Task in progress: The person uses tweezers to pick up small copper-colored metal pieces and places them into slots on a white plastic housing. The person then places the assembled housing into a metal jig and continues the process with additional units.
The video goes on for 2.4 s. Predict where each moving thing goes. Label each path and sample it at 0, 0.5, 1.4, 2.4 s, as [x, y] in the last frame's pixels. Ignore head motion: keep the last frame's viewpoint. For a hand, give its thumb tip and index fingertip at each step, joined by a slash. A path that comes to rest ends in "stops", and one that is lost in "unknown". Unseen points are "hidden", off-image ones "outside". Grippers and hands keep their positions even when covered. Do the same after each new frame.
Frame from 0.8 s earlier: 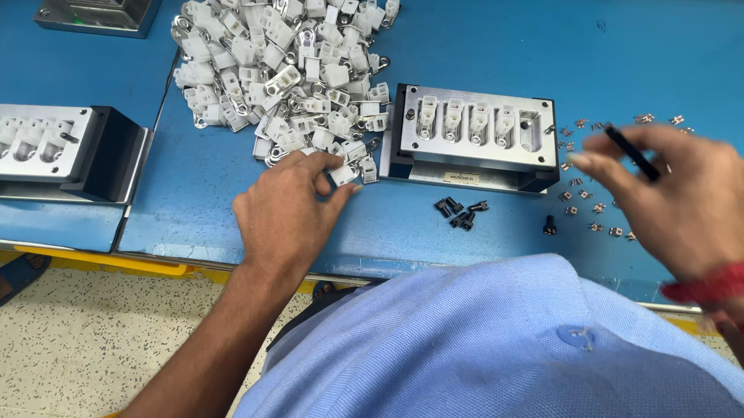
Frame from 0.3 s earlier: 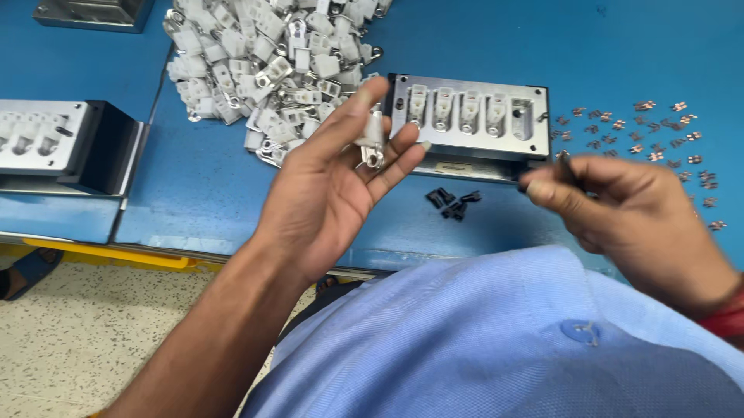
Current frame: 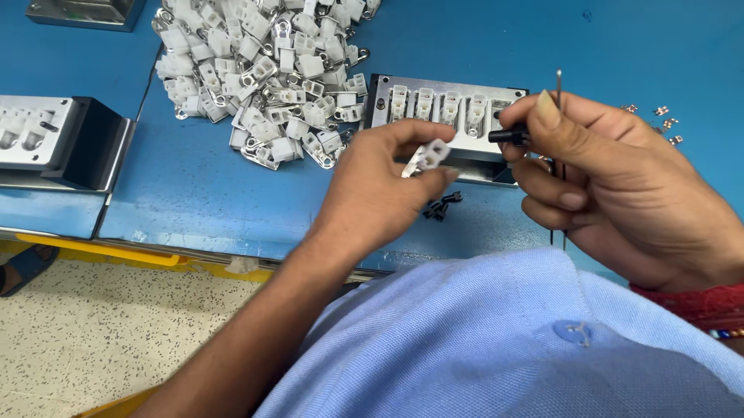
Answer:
white plastic housing with metal lug: [427, 158] [448, 160] [451, 171] [468, 185]
black tweezers: [559, 157] [528, 173] [584, 131] [550, 164]
left hand: [451, 177]/[451, 137] [470, 177]/[468, 148] [472, 189]/[475, 166] [468, 220]/[484, 159]
right hand: [549, 109]/[509, 135] [509, 151]/[496, 157] [546, 151]/[558, 127] [521, 192]/[517, 168]

